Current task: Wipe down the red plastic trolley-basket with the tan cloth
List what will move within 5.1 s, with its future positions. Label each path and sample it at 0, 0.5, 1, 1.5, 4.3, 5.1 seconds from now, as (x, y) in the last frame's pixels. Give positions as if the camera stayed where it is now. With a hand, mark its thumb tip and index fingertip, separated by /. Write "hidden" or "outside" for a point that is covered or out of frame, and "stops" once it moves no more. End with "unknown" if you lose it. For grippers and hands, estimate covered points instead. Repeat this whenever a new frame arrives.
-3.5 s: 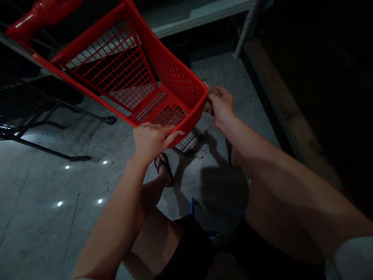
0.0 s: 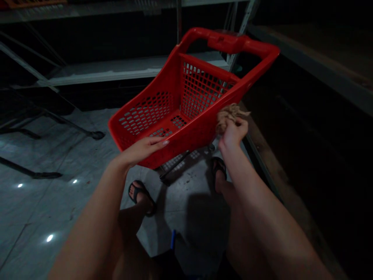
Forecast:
red plastic trolley-basket: (184, 109) (182, 106) (183, 104) (181, 104) (169, 107) (162, 115)
tan cloth: (228, 117) (170, 165) (211, 128) (170, 171) hidden (230, 119)
left hand: (171, 142)/(174, 146) (179, 143)/(181, 149) (185, 143)/(187, 139) (182, 141)/(186, 137) (164, 133)/(160, 128) (165, 136)/(160, 132)
right hand: (224, 120)/(232, 120) (167, 163)/(171, 157) (208, 130)/(213, 129) (170, 162)/(171, 159) unknown

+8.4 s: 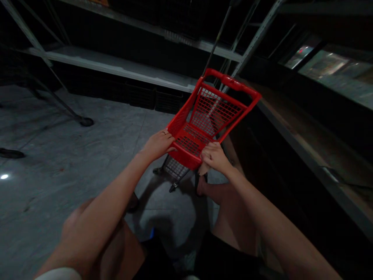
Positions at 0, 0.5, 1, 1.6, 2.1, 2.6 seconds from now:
red plastic trolley-basket: (207, 121) (198, 112) (185, 110) (185, 138) (184, 162) (184, 161)
tan cloth: (203, 166) (224, 145) (209, 156) (219, 213) hidden hidden
left hand: (174, 150)/(172, 144) (194, 149)/(194, 150) (192, 151)/(188, 151) (175, 142)/(171, 146) (169, 140)/(163, 147) (167, 143)/(161, 149)
right hand: (202, 155)/(205, 161) (209, 145)/(208, 150) (207, 146)/(208, 148) (199, 187)/(204, 195) (176, 151)/(177, 147) unknown

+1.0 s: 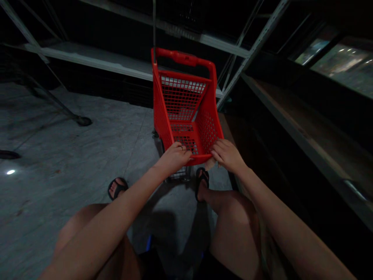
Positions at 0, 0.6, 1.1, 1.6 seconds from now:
red plastic trolley-basket: (185, 110) (184, 143) (182, 173) (182, 171)
tan cloth: (211, 163) (222, 233) hidden hidden
left hand: (192, 157)/(187, 157) (172, 149)/(169, 153) (164, 148)/(159, 155) (163, 151)/(157, 157)
right hand: (210, 151)/(210, 153) (199, 200)/(205, 209) (175, 155)/(177, 150) unknown

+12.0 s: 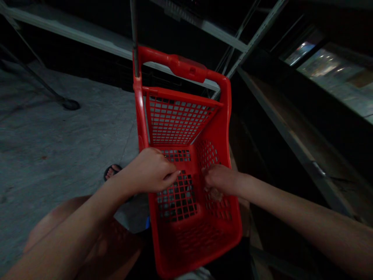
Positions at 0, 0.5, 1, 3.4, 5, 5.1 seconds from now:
red plastic trolley-basket: (185, 156) (184, 153) (186, 151) (183, 147) (192, 147) (192, 146)
tan cloth: (214, 191) (203, 126) (208, 132) hidden hidden (150, 147)
left hand: (177, 171)/(163, 178) (178, 169)/(163, 177) (178, 169)/(164, 174) (179, 168)/(164, 174) (158, 122)/(148, 141) (159, 123)/(148, 141)
right hand: (209, 186)/(211, 189) (204, 138)/(202, 134) (206, 141)/(206, 141) unknown

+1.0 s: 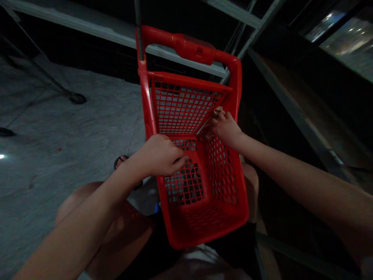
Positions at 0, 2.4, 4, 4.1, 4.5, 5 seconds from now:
red plastic trolley-basket: (192, 138) (190, 135) (198, 135) (199, 134) (200, 134) (196, 134)
tan cloth: (214, 121) hidden hidden (156, 137) (147, 103) (156, 134)
left hand: (185, 156)/(171, 162) (186, 156)/(171, 161) (164, 108)/(155, 128) (165, 109)/(154, 129) (166, 108)/(153, 130) (166, 113)/(156, 132)

